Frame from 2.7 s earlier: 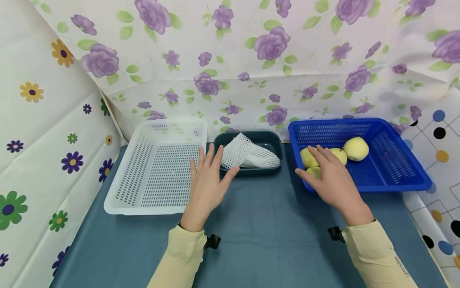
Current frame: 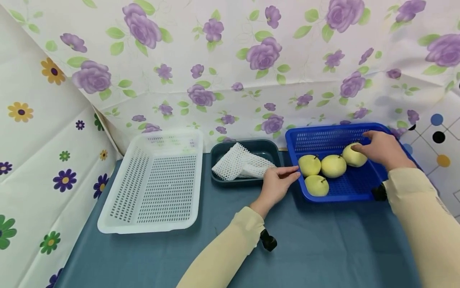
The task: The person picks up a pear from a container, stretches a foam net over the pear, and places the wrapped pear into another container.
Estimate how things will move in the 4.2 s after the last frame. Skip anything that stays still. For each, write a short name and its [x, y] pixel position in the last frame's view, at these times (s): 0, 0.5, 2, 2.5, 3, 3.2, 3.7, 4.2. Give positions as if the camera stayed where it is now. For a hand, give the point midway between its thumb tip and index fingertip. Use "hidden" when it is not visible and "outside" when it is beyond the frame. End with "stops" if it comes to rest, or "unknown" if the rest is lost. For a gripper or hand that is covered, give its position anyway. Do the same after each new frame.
yellow pear: [354, 155] [355, 155] [355, 158] [358, 158] [360, 159] [359, 152] [347, 142] [333, 143]
right hand: [350, 140] [351, 144] [349, 159] unknown

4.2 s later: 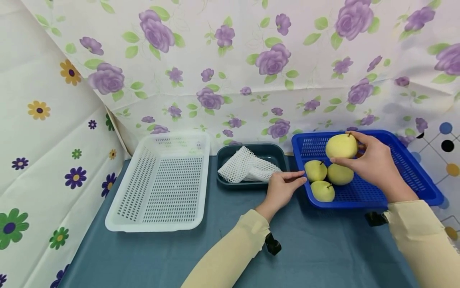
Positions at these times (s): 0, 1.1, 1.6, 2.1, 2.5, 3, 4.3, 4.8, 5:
yellow pear: [341, 148] [303, 160] [283, 174] [273, 184] [267, 194] [266, 200] [265, 207] stops
left hand: [300, 175] [271, 159] [266, 168] [263, 182] [259, 192] [257, 198] [257, 205] stops
right hand: [336, 144] [295, 157] [276, 171] [266, 183] [261, 192] [261, 198] [260, 205] stops

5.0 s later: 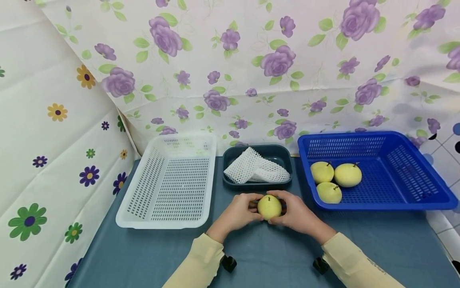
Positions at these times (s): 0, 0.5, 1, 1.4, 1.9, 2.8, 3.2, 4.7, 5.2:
white foam net sleeve: [270, 170] [270, 170] [270, 170] [270, 170] [270, 170] [273, 166] [273, 166] [281, 158] [285, 153]
left hand: [262, 204] [256, 199] [238, 176] [232, 174] [229, 172] [231, 172] stops
right hand: [264, 204] [264, 203] [267, 198] [270, 182] [269, 171] [271, 169] [272, 169] [280, 154] [285, 149]

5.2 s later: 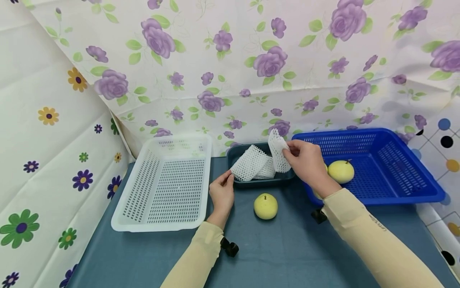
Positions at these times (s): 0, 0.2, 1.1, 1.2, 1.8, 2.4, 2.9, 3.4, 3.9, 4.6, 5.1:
white foam net sleeve: [279, 151] [279, 150] [280, 153] [280, 152] [268, 161] [264, 160] [270, 168] [264, 178] [259, 195] [266, 198] [267, 190]
left hand: [229, 171] [229, 171] [234, 165] [238, 164] [256, 159] [249, 158] [258, 161] [260, 168] [256, 165] [258, 166] [264, 178]
right hand: [279, 148] [280, 147] [282, 153] [282, 153] [266, 169] [284, 163] [270, 166] [265, 171] [263, 177] [269, 174] [275, 167]

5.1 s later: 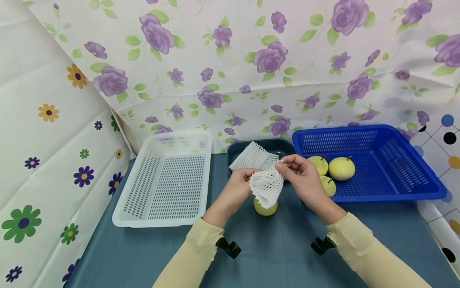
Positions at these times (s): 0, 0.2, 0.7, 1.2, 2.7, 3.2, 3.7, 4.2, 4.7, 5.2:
white foam net sleeve: [267, 187] [264, 185] [264, 182] [264, 187] [264, 197] [265, 197] [265, 197] stops
left hand: [263, 175] [260, 175] [254, 175] [254, 181] [252, 188] stops
right hand: [275, 164] [273, 167] [269, 178] [268, 187] [269, 191] stops

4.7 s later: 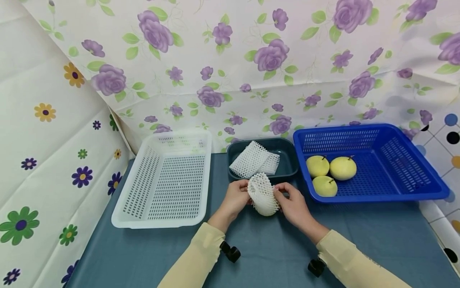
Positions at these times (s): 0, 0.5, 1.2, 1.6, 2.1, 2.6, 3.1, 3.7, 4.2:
left hand: [253, 187] [252, 189] [250, 185] [252, 189] [256, 191] [255, 194] [253, 196] [252, 199] [256, 197]
right hand: [270, 188] [273, 190] [277, 187] [270, 187] [265, 195] [265, 198] stops

